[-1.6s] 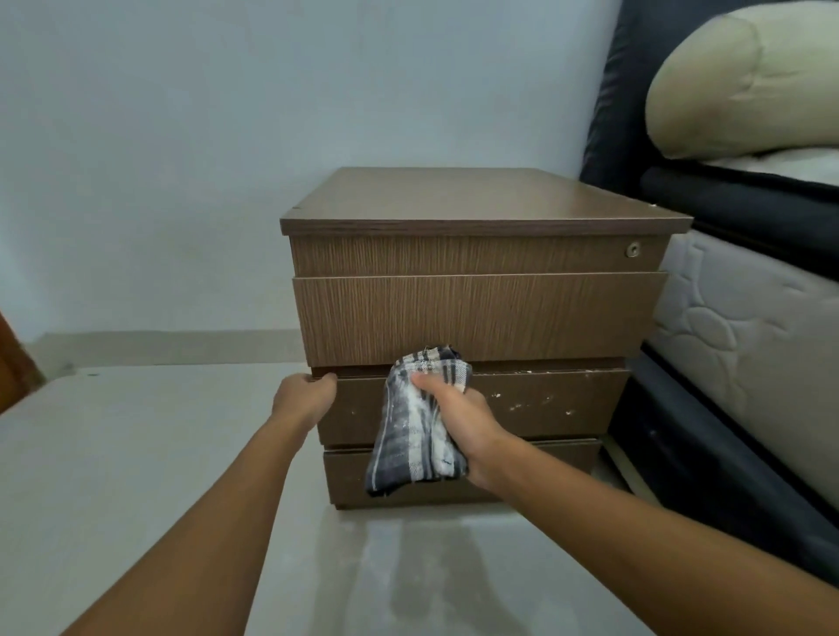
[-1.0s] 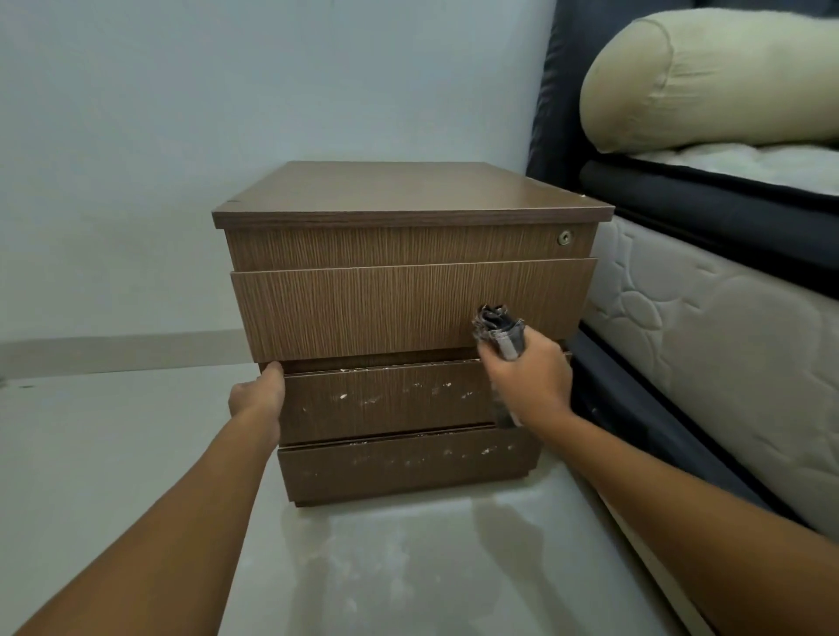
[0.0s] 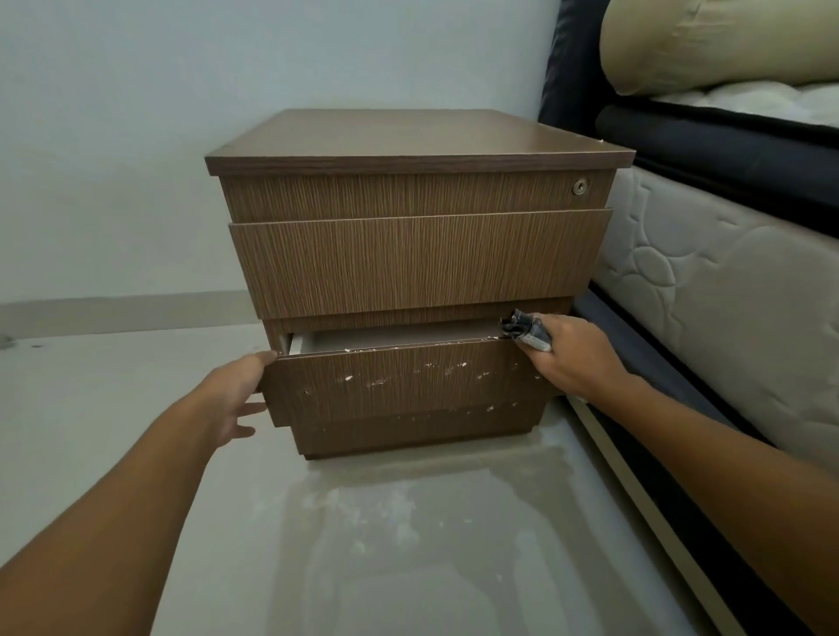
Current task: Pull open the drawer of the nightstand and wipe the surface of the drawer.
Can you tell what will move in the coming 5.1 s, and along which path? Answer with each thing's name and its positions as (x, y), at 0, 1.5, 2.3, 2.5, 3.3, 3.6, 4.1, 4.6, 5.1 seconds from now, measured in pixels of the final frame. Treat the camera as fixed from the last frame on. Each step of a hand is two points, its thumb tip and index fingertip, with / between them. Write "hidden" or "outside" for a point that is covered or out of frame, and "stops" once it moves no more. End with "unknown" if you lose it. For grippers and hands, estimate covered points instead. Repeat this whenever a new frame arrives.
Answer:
black and white plaid cloth: (527, 330) (228, 323) (214, 337) (242, 314) (384, 294) (455, 330) (613, 333) (557, 328) (474, 338)
wood-grain middle drawer: (409, 380) (427, 377) (427, 377) (427, 377) (414, 360) (422, 351) stops
left hand: (270, 355)/(274, 368) (244, 403)/(261, 391) (244, 398)/(261, 387) (254, 381)/(265, 377) (268, 342)/(270, 348) (272, 338)/(275, 339) (284, 327)/(271, 341) stops
right hand: (518, 336)/(524, 335) (215, 281)/(212, 306) (214, 344)/(226, 349) (244, 282)/(233, 296) (390, 268)/(380, 263) (465, 309)/(460, 309) (614, 325)/(618, 331) (535, 317)/(583, 321) (447, 335)/(503, 319)

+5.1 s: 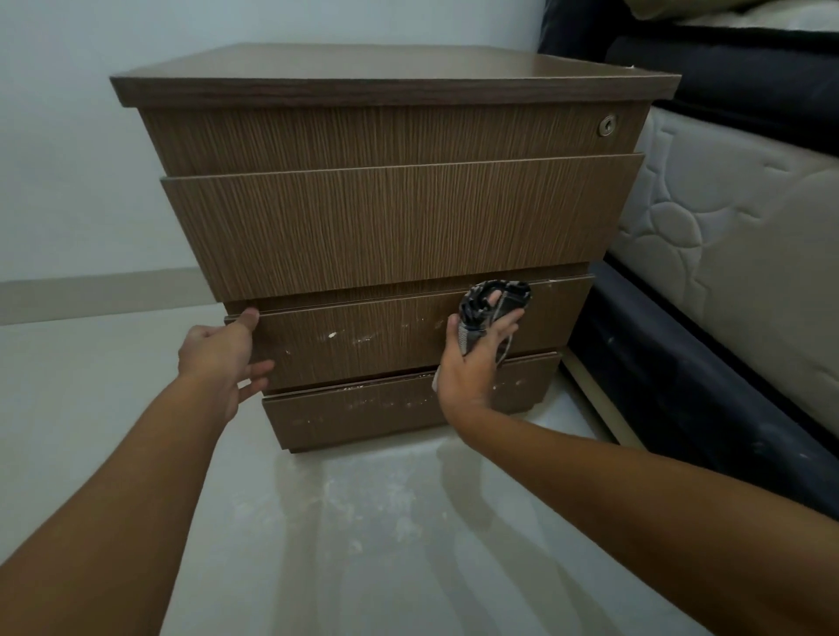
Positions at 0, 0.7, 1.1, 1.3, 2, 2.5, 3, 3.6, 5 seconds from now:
black and white plaid cloth: (482, 315) (346, 346) (245, 363) (232, 374) (252, 426) (343, 467) (446, 454) (552, 384) (449, 402)
wood-grain bottom drawer: (413, 401) (413, 401) (413, 401) (413, 401) (413, 401) (413, 401) (414, 403) (422, 412) (415, 433)
left hand: (254, 307)/(238, 322) (238, 310)/(233, 329) (213, 306)/(236, 329) (201, 300)/(235, 329) (200, 302)/(237, 330) (242, 364)/(258, 365) (282, 393)/(280, 403) (286, 396)/(269, 410) (281, 421)/(269, 428)
right hand: (450, 313)/(519, 291) (301, 363)/(343, 313) (205, 403)/(221, 333) (190, 412)/(198, 343) (255, 381)/(255, 389) (351, 424)/(338, 439) (431, 423)/(434, 431) (531, 387)/(534, 388) (449, 421)/(446, 392)

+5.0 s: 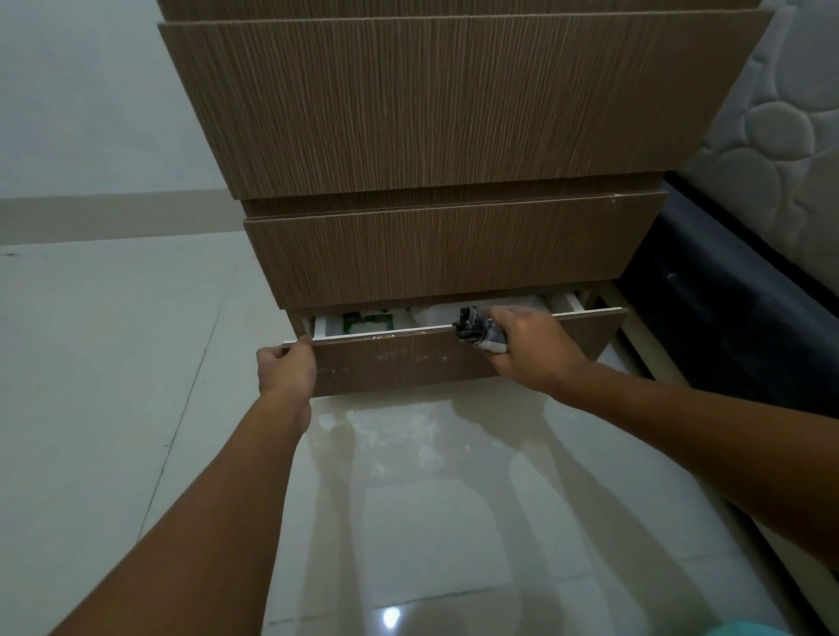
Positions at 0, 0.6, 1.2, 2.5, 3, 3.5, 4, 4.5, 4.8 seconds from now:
black and white plaid cloth: (482, 330) (347, 350) (240, 323) (289, 290) (428, 317) (507, 388) (609, 353) (585, 318) (531, 322)
wood-grain bottom drawer: (446, 357) (457, 346) (457, 346) (457, 346) (456, 349) (446, 334) stops
left hand: (305, 339)/(293, 346) (266, 349)/(296, 355) (249, 374)/(289, 363) (278, 352)/(302, 357) (286, 338)/(293, 352) (289, 317)/(300, 337) (295, 312)/(299, 329) (297, 318)/(294, 333) (296, 315)/(293, 334)
right hand: (482, 350)/(480, 320) (359, 372)/(353, 322) (244, 333)/(253, 345) (302, 272)/(294, 285) (439, 280)/(435, 286) (493, 352)/(501, 358) (613, 330)/(635, 333) (565, 313)/(598, 313) (501, 333)/(553, 321)

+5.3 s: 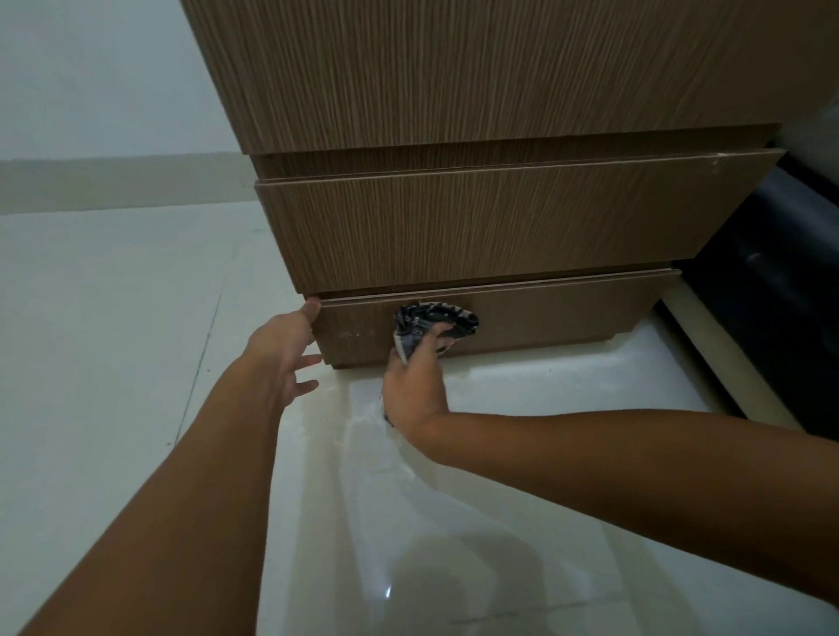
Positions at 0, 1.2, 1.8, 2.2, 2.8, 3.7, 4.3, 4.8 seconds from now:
black and white plaid cloth: (423, 330) (357, 405) (350, 372) (282, 353) (327, 239) hidden outside outside
left hand: (314, 301)/(306, 320) (314, 296)/(309, 314) (272, 285)/(300, 296) (245, 279)/(279, 295) (247, 187)/(296, 200) unknown
right hand: (385, 351)/(431, 307) (363, 379)/(358, 370) (357, 337)/(348, 315) (275, 313)/(248, 302) (339, 145)/(314, 122) unknown

